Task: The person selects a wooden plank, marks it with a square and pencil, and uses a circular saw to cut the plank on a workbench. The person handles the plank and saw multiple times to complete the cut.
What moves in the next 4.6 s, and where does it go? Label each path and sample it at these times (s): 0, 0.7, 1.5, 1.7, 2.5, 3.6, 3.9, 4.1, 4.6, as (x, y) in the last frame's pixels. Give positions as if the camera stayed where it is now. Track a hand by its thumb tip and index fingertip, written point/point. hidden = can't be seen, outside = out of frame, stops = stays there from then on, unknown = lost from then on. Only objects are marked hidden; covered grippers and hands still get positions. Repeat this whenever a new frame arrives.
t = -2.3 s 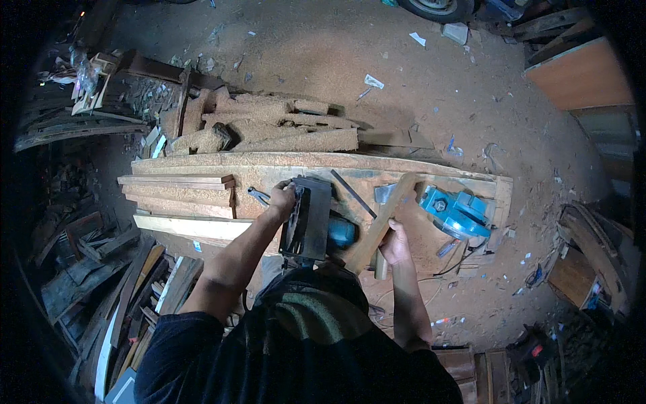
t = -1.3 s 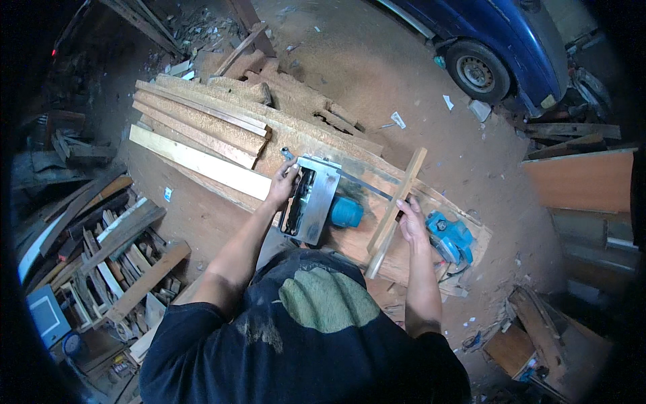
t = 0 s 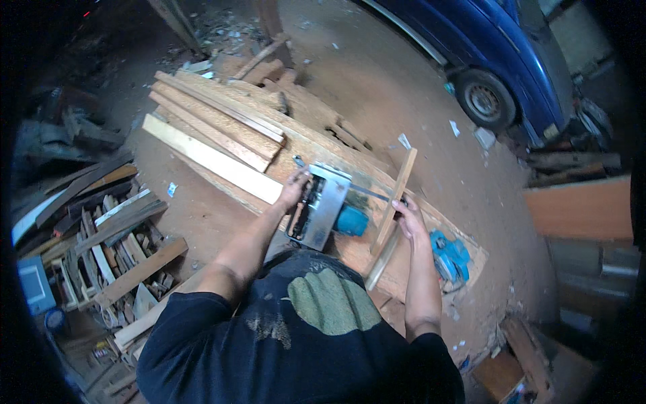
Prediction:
teal circular saw: (326, 209) (323, 211) (325, 215) (322, 210) (312, 221) (309, 213) stops
wooden guide fence with metal rod: (395, 201) (371, 197) (364, 200) (365, 200) (312, 207) (301, 209) (297, 235) stops
left hand: (309, 173)/(312, 168) (311, 177)/(315, 172) (303, 174)/(310, 185) (296, 169)/(305, 170) (293, 177)/(299, 183) outside outside outside (260, 355)/(261, 352)
right hand: (394, 202)/(395, 191) (373, 199)/(373, 187) (351, 200)/(351, 188) (359, 193)/(348, 188) (340, 186)/(330, 188) (338, 182)/(330, 188) (332, 201)/(327, 206) (329, 217)/(326, 222) (359, 247)/(359, 250)

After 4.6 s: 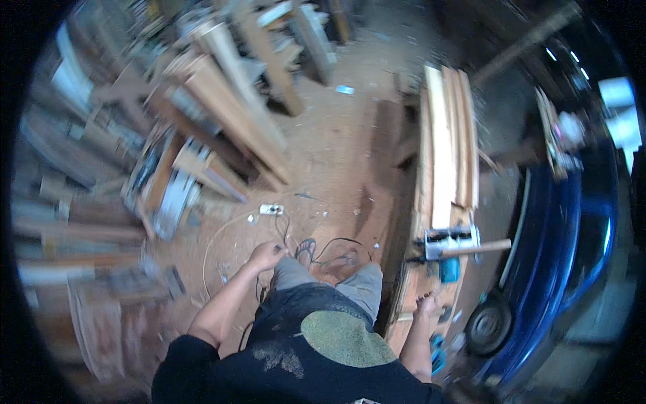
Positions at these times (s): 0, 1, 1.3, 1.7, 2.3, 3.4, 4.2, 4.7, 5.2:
thin dark pencil: (282, 249) (355, 259) hidden hidden hidden hidden hidden hidden hidden
left hand: (287, 252)/(283, 250) (352, 265)/(344, 262) (299, 288)/(296, 287) (288, 311)/(285, 308) (308, 403)/(313, 401) outside unknown
right hand: (434, 292)/(429, 293) (338, 344)/(331, 344) (286, 384)/(279, 379) (218, 381)/(218, 377) (193, 395)/(194, 392) outside outside outside outside

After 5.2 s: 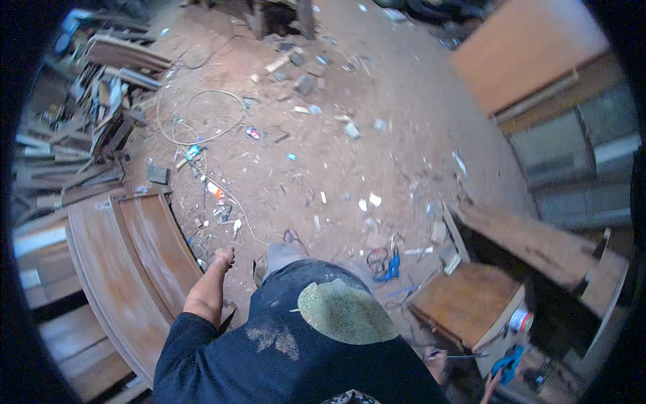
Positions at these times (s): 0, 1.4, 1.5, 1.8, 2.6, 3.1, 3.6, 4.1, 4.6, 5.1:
metal try square with red handle: (459, 356) (195, 25) (193, 22) outside outside outside outside outside outside outside
left hand: (235, 245)/(236, 254) (163, 121)/(166, 125) (160, 114)/(162, 119) (125, 59)/(128, 62) outside/(174, 2) outside outside outside outside outside
right hand: (425, 347)/(429, 349) (223, 43)/(228, 47) (222, 39)/(227, 43) outside/(219, 1) outside outside outside outside outside outside

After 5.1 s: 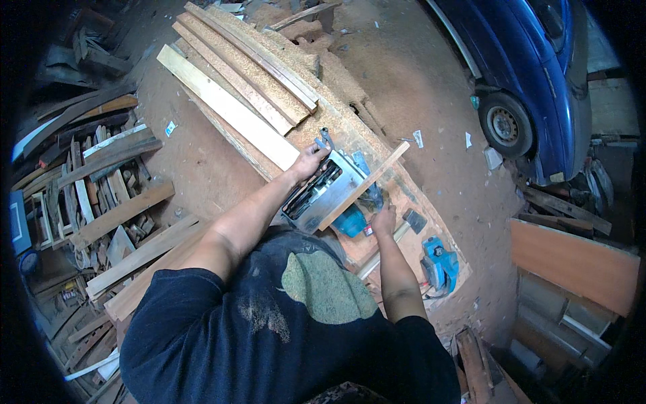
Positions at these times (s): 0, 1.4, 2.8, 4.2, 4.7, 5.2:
metal try square with red handle: (371, 195) (341, 241) (356, 223) stops
right hand: (376, 215)/(388, 199) (367, 255)/(374, 257) (367, 228)/(373, 236) stops

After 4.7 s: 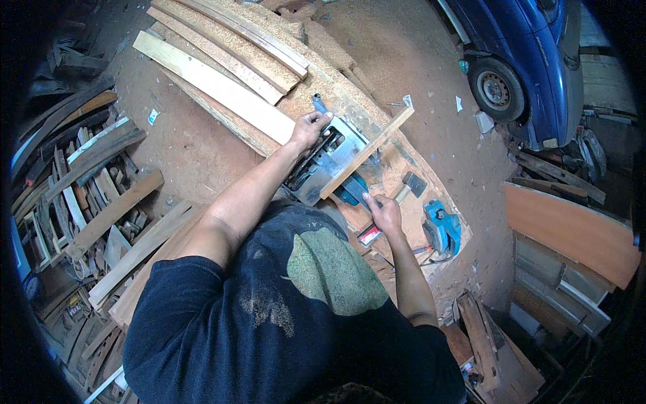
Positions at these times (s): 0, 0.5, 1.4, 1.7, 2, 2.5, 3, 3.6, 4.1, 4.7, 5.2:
teal circular saw: (330, 165) (330, 165) (330, 163) (331, 163) (331, 164) (329, 165) (319, 166) (315, 165) (314, 163) (314, 168) (307, 167)
wooden guide fence with metal rod: (367, 153) (367, 153) (367, 153) (367, 153) (367, 153) (367, 153) (353, 154) (349, 149) (349, 149) (347, 156) (329, 146)
metal try square with red handle: (359, 193) (359, 192) (359, 191) (358, 191) (376, 204) (421, 217) stops
left hand: (331, 115)/(329, 124) (332, 113)/(330, 124) (333, 114)/(333, 123) (334, 114)/(332, 124) (331, 114)/(331, 126) (327, 116)/(325, 125) (316, 118)/(315, 127) (310, 116)/(311, 125) (308, 115)/(309, 124) (311, 118)/(312, 127) (294, 116)/(303, 124)
right hand: (367, 196)/(373, 205) (367, 195)/(373, 206) (368, 195)/(374, 205) (367, 196)/(373, 206) (393, 221)/(394, 231) (389, 180)/(385, 177) (352, 148)/(343, 147) (349, 154)/(341, 150) (348, 150)/(338, 148) (341, 156)/(336, 154) (330, 155)/(320, 154)

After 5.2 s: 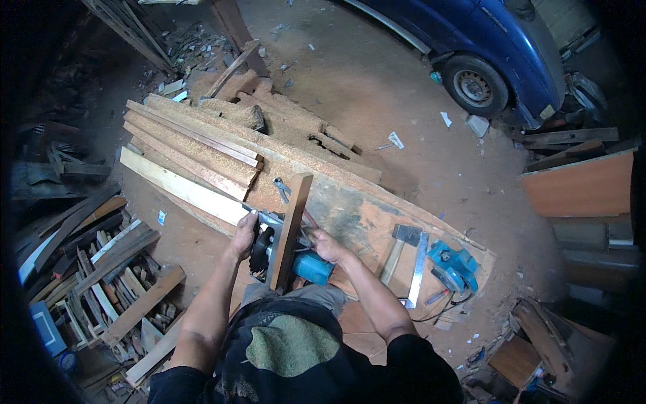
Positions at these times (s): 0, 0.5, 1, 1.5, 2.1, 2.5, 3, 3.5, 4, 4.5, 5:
teal circular saw: (283, 254) (278, 259) (281, 263) (289, 275) (292, 258) (325, 240) (336, 237) (341, 204) (334, 203) stops
wooden guide fence with metal rod: (291, 231) (277, 242) (279, 249) (294, 271) (311, 239) (354, 216) (369, 213) (360, 173) hidden hidden hidden
left hand: (254, 210)/(267, 214) (253, 214)/(268, 226) (259, 217)/(264, 228) (275, 234)/(269, 241) (279, 209)/(276, 223) (313, 196)/(310, 200) (335, 185)/(330, 193) (324, 174)/(329, 185) (332, 213)/(327, 213) (334, 211)/(327, 210) (333, 207)/(326, 207)
right hand: (303, 236)/(293, 237) (290, 243)/(282, 239) (285, 240)/(282, 253) (299, 256)/(301, 269) (370, 259)/(379, 250) (375, 264)/(387, 257) (358, 260)/(345, 253) (362, 217)/(359, 220) (335, 234)/(324, 241) (330, 226)/(326, 230) (329, 223)/(331, 232)

